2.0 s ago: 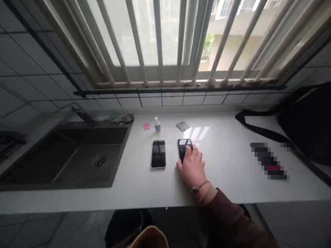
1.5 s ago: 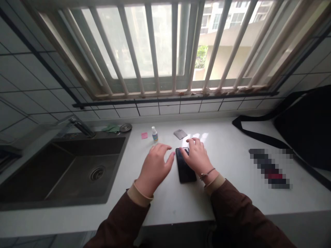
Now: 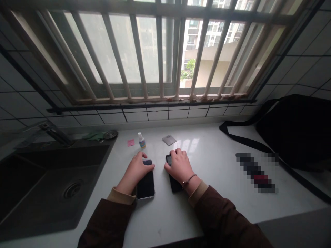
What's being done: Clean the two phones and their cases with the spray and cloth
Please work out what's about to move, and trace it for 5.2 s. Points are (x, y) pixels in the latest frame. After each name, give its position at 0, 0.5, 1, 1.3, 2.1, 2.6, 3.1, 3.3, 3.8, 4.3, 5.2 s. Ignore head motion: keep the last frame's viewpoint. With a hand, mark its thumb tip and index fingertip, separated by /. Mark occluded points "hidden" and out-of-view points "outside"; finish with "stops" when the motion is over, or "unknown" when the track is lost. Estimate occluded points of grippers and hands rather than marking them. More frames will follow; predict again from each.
smartphone with light edges: (146, 180) (152, 177) (159, 158) (157, 162) (149, 129) (153, 155) (159, 165) (158, 167) (163, 169) (163, 170) (159, 163)
clear phone case: (146, 181) (152, 179) (159, 160) (157, 164) (148, 129) (153, 157) (158, 166) (158, 168) (163, 171) (163, 171) (159, 164)
left hand: (152, 165)/(146, 159) (157, 154)/(150, 155) (151, 151)/(164, 159) (151, 154)/(167, 165) (144, 130)/(153, 122) (143, 145)/(165, 151) (153, 154)/(165, 157) (155, 155)/(163, 161) (161, 159)/(162, 168) (161, 160)/(162, 169) (148, 150)/(153, 160)
right hand: (168, 163)/(171, 157) (158, 158)/(159, 168) (170, 146)/(169, 155) (171, 146)/(169, 155) (180, 122)/(184, 122) (185, 134)/(173, 138) (173, 146)/(172, 159) (172, 147)/(173, 160) (173, 147)/(173, 159) (173, 146)/(172, 158) (163, 154)/(165, 164)

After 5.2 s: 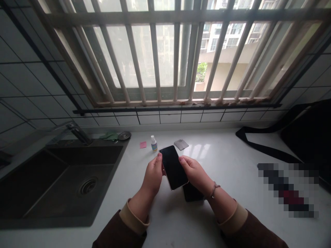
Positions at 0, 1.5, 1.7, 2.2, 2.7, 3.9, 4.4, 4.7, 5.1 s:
smartphone with light edges: (173, 167) (171, 167) (172, 168) (173, 159) stops
clear phone case: (173, 169) (171, 169) (172, 169) (172, 159) stops
left hand: (162, 153)/(166, 163) (156, 150)/(168, 150) (157, 154)/(176, 155) (174, 168)/(172, 151) (177, 169)/(174, 151) (180, 177)/(175, 151) (180, 173)/(175, 151) stops
right hand: (178, 158)/(179, 169) (178, 160)/(179, 168) (177, 160)/(174, 167) (179, 164)/(178, 149) (177, 166)/(176, 151) (174, 167)/(177, 151) stops

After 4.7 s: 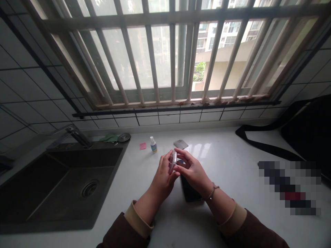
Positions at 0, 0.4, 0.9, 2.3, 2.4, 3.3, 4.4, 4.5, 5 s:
smartphone with light edges: (174, 161) (174, 161) (174, 162) (176, 173) (176, 173) (184, 165) (180, 172) (179, 174) (169, 174)
clear phone case: (172, 161) (172, 161) (172, 163) (173, 173) (172, 173) (154, 175) (151, 168) (144, 175) (144, 175)
right hand: (174, 167)/(176, 151) (173, 168)/(176, 153) (174, 170)/(175, 153) (178, 160)/(179, 157) (178, 159)/(180, 157) (192, 148)/(193, 147) (184, 153)/(185, 153) (183, 154)/(183, 154) (183, 158)/(185, 153)

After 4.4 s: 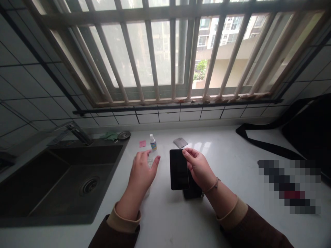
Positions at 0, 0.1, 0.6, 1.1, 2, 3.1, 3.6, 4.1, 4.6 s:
smartphone with light edges: (179, 169) (178, 171) (169, 171) (170, 176) (170, 175) (175, 176) (177, 184) stops
clear phone case: (150, 165) (143, 172) (143, 172) (143, 172) (143, 172) (150, 171) (152, 171) (156, 170) (156, 170)
large dark smartphone: (193, 186) (193, 186) (193, 186) (190, 179) (197, 169) (197, 169) (196, 174) (194, 169) (184, 172)
black phone case: (193, 187) (193, 187) (193, 187) (190, 180) (197, 170) (197, 170) (196, 176) (194, 170) (184, 174)
left hand: (158, 157)/(152, 153) (164, 159)/(167, 162) (164, 160)/(166, 169) (163, 165)/(165, 173) (169, 173)/(163, 169) (156, 166)/(151, 156) (159, 166)/(151, 157) (173, 165)/(171, 165) (187, 192)/(184, 161)
right hand: (183, 151)/(184, 151) (182, 152)/(182, 152) (182, 156)/(185, 151) (180, 167)/(183, 159) (170, 181)/(168, 160) (178, 200)/(171, 167) (184, 161)/(190, 153) (186, 154)/(187, 146) (186, 151)/(183, 146)

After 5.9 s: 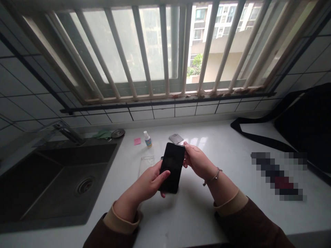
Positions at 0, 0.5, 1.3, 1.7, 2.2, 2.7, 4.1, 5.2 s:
large dark smartphone: (172, 167) (168, 161) (156, 160) (158, 160) (158, 160) (155, 161) (171, 159) (182, 151)
black phone case: (172, 169) (168, 163) (157, 161) (158, 162) (158, 161) (154, 162) (156, 162) (174, 183)
left hand: (171, 172)/(173, 168) (167, 164)/(169, 159) (133, 152)/(144, 157) (137, 150)/(145, 158) (135, 149)/(147, 153) (160, 175)/(159, 151) (162, 167)/(156, 149) (175, 173)/(184, 173)
right hand: (182, 141)/(183, 154) (180, 141)/(175, 149) (168, 158)/(174, 169) (169, 158)/(174, 168) (170, 157)/(176, 168) (167, 159)/(167, 166) (174, 164)/(175, 145) (179, 146)/(184, 147)

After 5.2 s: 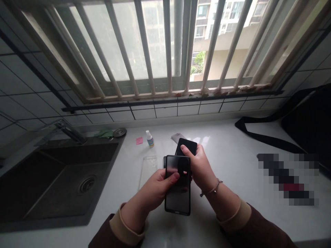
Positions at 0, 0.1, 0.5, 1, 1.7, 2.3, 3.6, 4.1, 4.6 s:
large dark smartphone: (186, 152) (180, 148) (170, 142) (148, 144) (157, 146) (181, 150) (207, 154) stops
black phone case: (178, 185) (175, 178) (170, 171) (191, 162) stops
left hand: (180, 175)/(188, 174) (176, 168)/(182, 167) (169, 162)/(172, 158) (148, 156)/(154, 149) (159, 160)/(163, 152) (176, 172)/(183, 156) (166, 163)/(170, 160) unknown
right hand: (183, 146)/(188, 147) (188, 144)/(188, 145) (173, 155)/(175, 160) (196, 148)/(196, 151) (186, 148)/(189, 147) unknown

